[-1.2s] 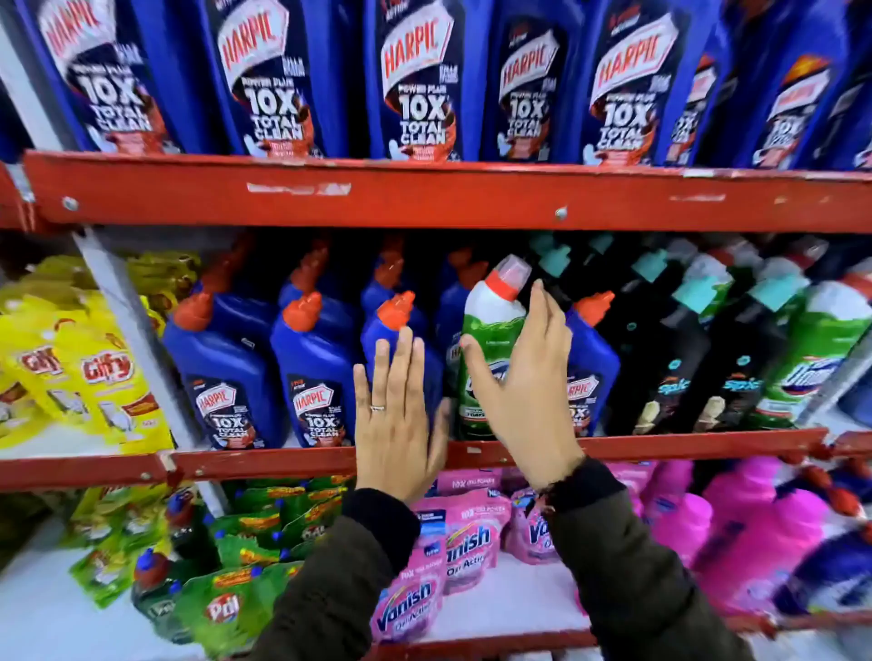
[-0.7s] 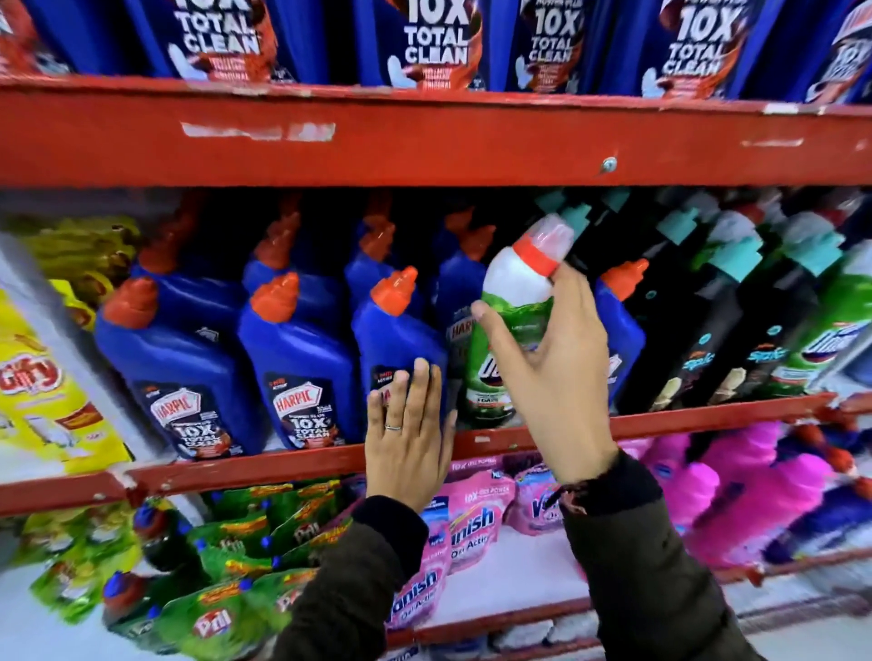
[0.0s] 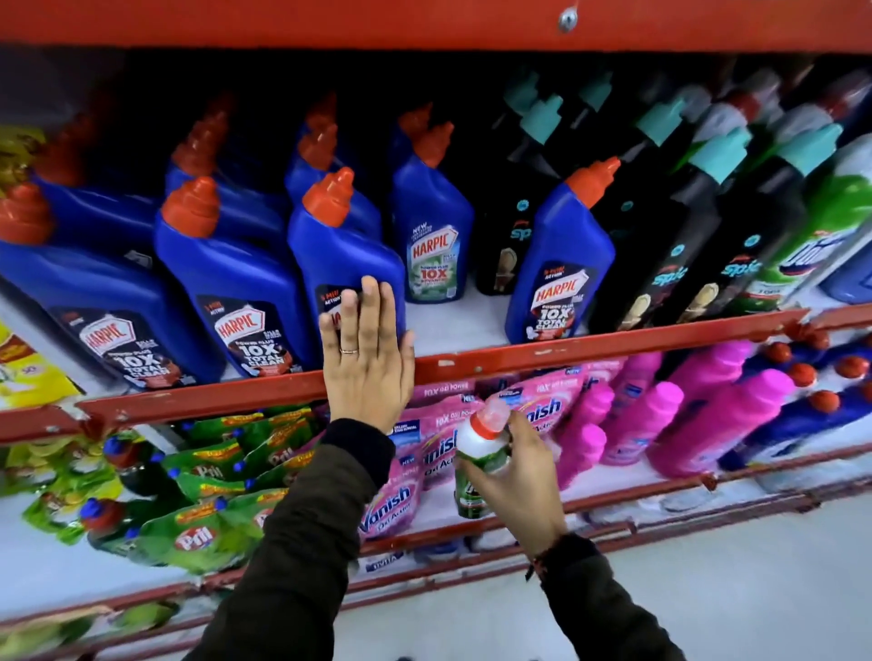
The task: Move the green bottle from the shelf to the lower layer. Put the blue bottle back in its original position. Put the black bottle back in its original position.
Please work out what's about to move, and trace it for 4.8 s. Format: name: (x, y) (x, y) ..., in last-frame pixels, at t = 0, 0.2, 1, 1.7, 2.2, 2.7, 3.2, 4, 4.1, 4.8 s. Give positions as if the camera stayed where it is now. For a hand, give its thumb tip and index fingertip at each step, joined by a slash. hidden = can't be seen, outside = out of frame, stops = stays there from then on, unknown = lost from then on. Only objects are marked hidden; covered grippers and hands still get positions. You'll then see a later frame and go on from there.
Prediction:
blue Harpic bottle with orange cap: (561, 262) (561, 262) (552, 255) (444, 271) (459, 275) stops
black Spic bottle with teal cap: (747, 236) (747, 236) (747, 236) (747, 236) (747, 236) (733, 235) (793, 234) (559, 256) (555, 253) (564, 254)
right hand: (456, 460)/(485, 422) (453, 476)/(483, 446) (523, 240)/(597, 198) (407, 244)/(464, 220) (621, 183)/(679, 153) (759, 167)/(824, 164) (822, 147)/(847, 196) (536, 192)/(597, 190) (533, 196)/(594, 178) (447, 469)/(499, 420)

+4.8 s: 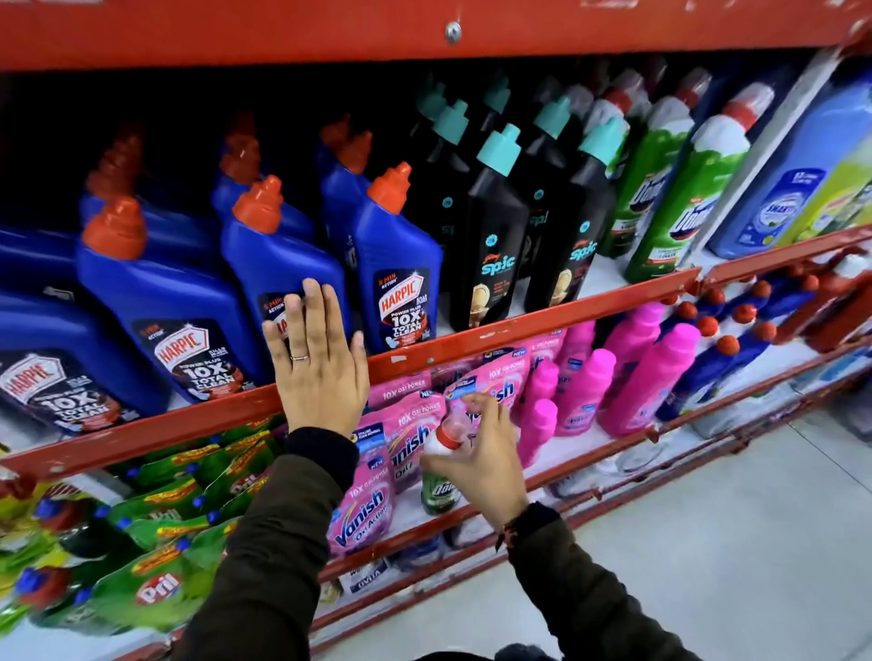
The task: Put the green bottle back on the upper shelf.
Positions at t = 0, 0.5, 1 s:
green Domex bottle with white top: (444, 461) (497, 382) (702, 196)
right hand: (415, 460)/(457, 405) (485, 361)/(519, 336) (687, 158)/(753, 147)

